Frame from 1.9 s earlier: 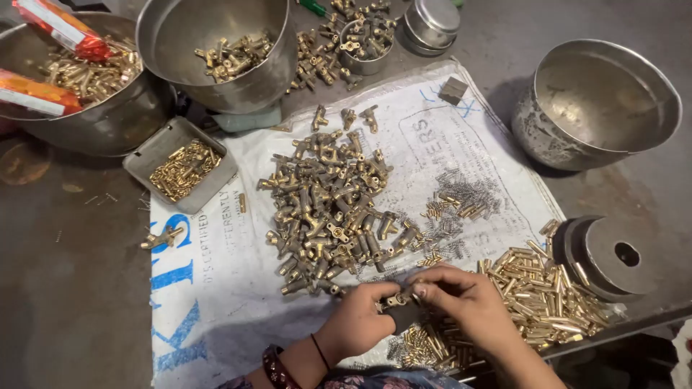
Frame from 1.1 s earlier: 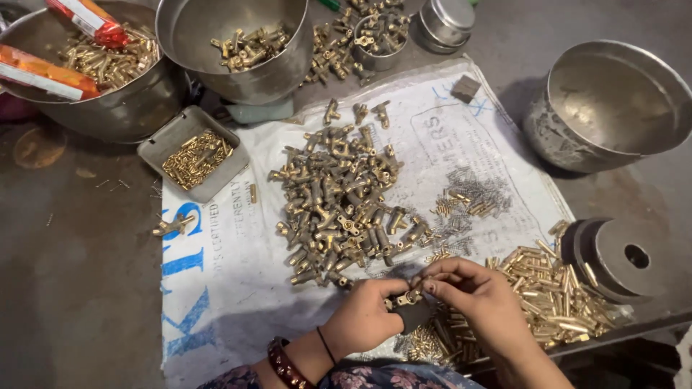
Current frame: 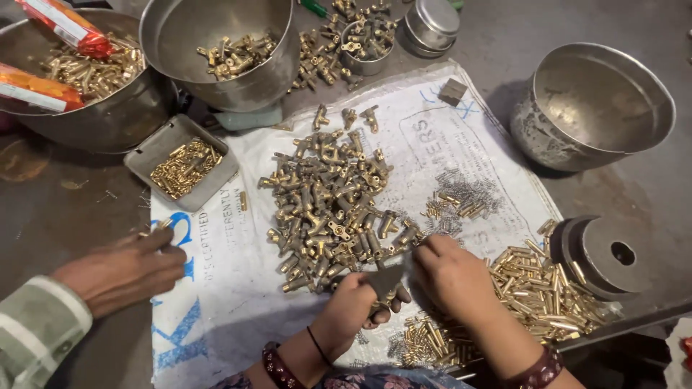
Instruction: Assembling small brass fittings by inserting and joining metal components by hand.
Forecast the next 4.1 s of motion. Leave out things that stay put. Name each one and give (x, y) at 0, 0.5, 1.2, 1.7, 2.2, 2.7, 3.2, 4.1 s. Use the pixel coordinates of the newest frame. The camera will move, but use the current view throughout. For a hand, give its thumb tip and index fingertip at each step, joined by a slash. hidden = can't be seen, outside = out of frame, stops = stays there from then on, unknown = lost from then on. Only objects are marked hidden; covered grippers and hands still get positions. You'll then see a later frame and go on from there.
bunch of brass valve fittings: (384, 303) (379, 296) (376, 279) (372, 285) (375, 287) (377, 297) (388, 288) (373, 295)
left hand: (390, 280)/(401, 300) (376, 260)/(388, 287) (362, 254)/(389, 288) (355, 250)/(386, 283) (361, 251)/(389, 281) (364, 262)/(380, 279) (398, 287)/(403, 286) (372, 267)/(375, 270)
right hand: (418, 269)/(422, 260) (399, 295)/(399, 283) (526, 254)/(527, 243) (525, 245)/(522, 237) (438, 286)/(433, 275) (392, 299)/(390, 293) (413, 302)/(405, 289) (386, 307)/(384, 296)

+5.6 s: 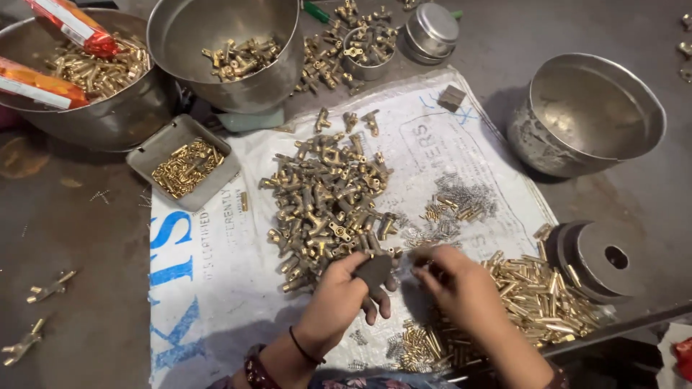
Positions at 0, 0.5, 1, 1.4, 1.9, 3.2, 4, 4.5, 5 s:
bunch of brass valve fittings: (381, 287) (375, 353) (396, 302) (400, 309) (395, 293) (429, 295) (391, 284) (404, 278) (407, 293)
left hand: (372, 283)/(393, 266) (359, 370)/(370, 358) (405, 318)/(410, 298) (411, 322)/(408, 316) (396, 315)/(408, 296) (424, 318)/(435, 307) (401, 253)/(410, 278) (403, 245)/(416, 285) (408, 254)/(420, 286)
right hand: (418, 276)/(416, 253) (430, 293)/(429, 275) (416, 307)/(417, 298) (501, 264)/(516, 256) (421, 296)/(412, 285) (452, 289)/(439, 288) (453, 261)/(453, 253) (441, 261)/(447, 251) (427, 292)/(429, 282)

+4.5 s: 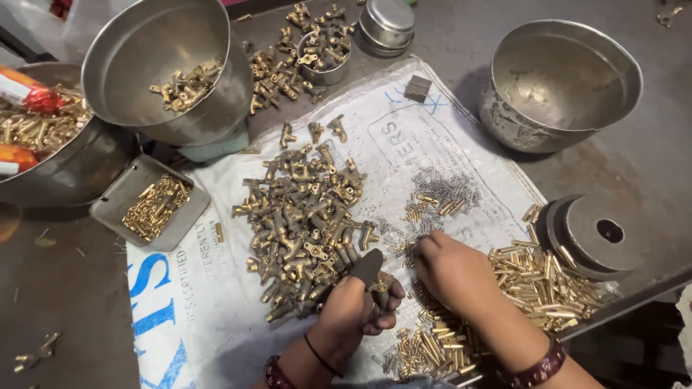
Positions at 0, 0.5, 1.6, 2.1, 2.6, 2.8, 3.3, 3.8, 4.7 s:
bunch of brass valve fittings: (381, 290) (384, 306) (400, 316) (395, 332) (376, 327) (368, 325) (351, 320) (377, 323) (383, 287)
left hand: (375, 257)/(394, 295) (382, 265)/(398, 295) (401, 286)/(413, 303) (394, 293)/(405, 316) (378, 305)/(389, 323) (366, 298)/(381, 317) (372, 323)/(376, 298) (394, 335)/(406, 311) (384, 302)/(394, 280)
right hand: (419, 265)/(423, 253) (403, 303)/(404, 291) (420, 308)/(419, 294) (413, 331)/(414, 317) (392, 264)/(394, 253) (385, 228)/(385, 214) (401, 231)/(403, 222) (396, 320)/(401, 304) (456, 255)/(462, 242)

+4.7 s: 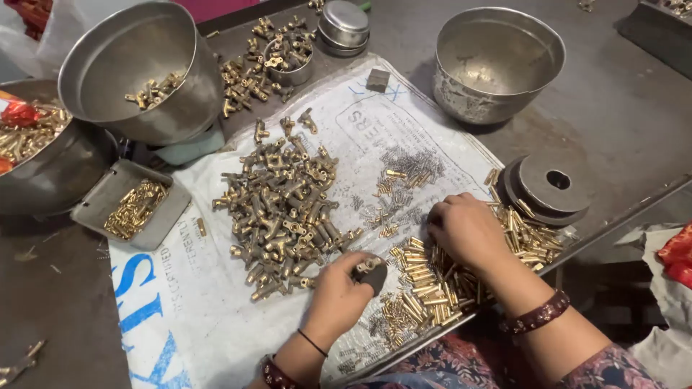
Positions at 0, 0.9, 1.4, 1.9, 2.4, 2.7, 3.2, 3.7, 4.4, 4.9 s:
bunch of brass valve fittings: (368, 267) (379, 271) (390, 275) (370, 288) (356, 280) (362, 290) (363, 291) (361, 290) (382, 286) (394, 284)
left hand: (370, 281)/(377, 259) (383, 287)/(389, 262) (397, 294)/(396, 281) (377, 271)/(392, 273) (353, 242)/(371, 267) (355, 254)/(372, 262) (359, 259)/(377, 265) (354, 252)/(370, 267) (431, 322)/(428, 351) (411, 289)/(410, 279)
right hand: (432, 229)/(437, 217) (400, 262)/(393, 250) (406, 262)/(400, 253) (409, 246)/(407, 233) (384, 239)/(386, 230) (378, 277)/(378, 264) (378, 284)/(376, 271) (375, 284)/(370, 268) (352, 255)/(341, 231) (390, 206)/(387, 197)

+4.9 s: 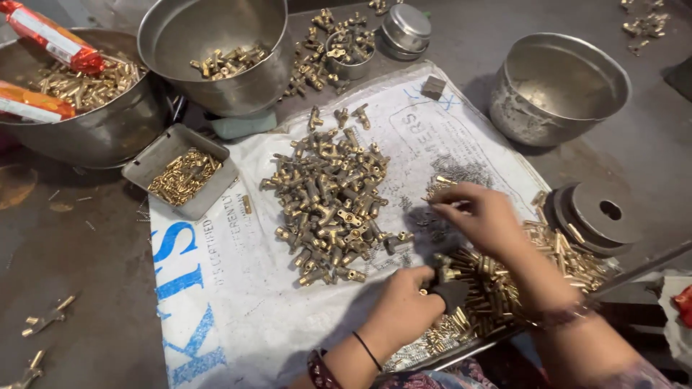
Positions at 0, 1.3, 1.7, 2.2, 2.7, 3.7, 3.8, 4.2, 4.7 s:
bunch of brass valve fittings: (432, 286) (432, 277) (434, 277) (430, 279) (434, 291) (414, 285) (411, 280) (411, 290) (411, 299)
left hand: (451, 294)/(448, 284) (442, 291)/(442, 271) (444, 290)/(436, 272) (435, 299)/(431, 272) (449, 312)/(448, 299) (410, 249)/(422, 267) (404, 241)/(422, 272) (404, 250)/(418, 268) (415, 263)/(429, 275)
right hand: (439, 210)/(436, 200) (455, 282)/(455, 271) (522, 230)/(517, 219) (462, 274)/(452, 263) (460, 289)/(449, 278) (439, 267)/(443, 254) (441, 262)/(444, 250) (432, 284)/(433, 267) (432, 291)/(436, 275)

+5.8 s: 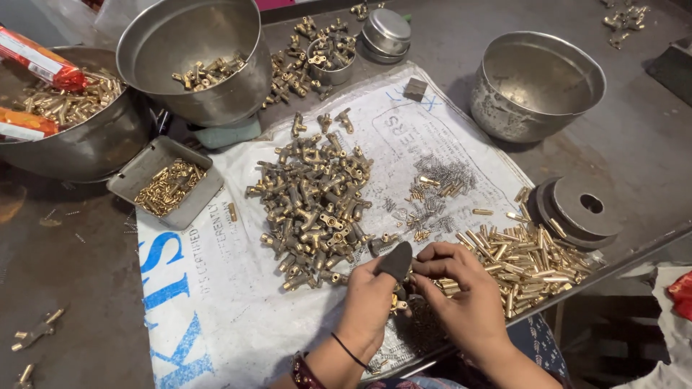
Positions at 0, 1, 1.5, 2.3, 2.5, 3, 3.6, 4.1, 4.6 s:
bunch of brass valve fittings: (400, 297) (401, 303) (264, 277) (28, 331) stops
T-shaped brass fitting: hidden hidden hidden (247, 281) (247, 281) (247, 281) (399, 274) (404, 290) (381, 275)
left hand: (399, 257)/(412, 264) (400, 266)/(415, 268) (258, 286)/(263, 259) (370, 231)/(372, 228) (368, 252)/(369, 214) (221, 283)/(222, 259) (403, 295)/(414, 273) (411, 307)/(415, 295) (400, 284)/(399, 276)
right hand: (417, 282)/(420, 268) (421, 290)/(429, 277) (448, 274)/(452, 262) (458, 264)/(460, 256) (456, 265)/(460, 257) (423, 242)/(421, 232) (420, 261)/(414, 245) (423, 291)/(427, 283) (473, 205)/(476, 197)

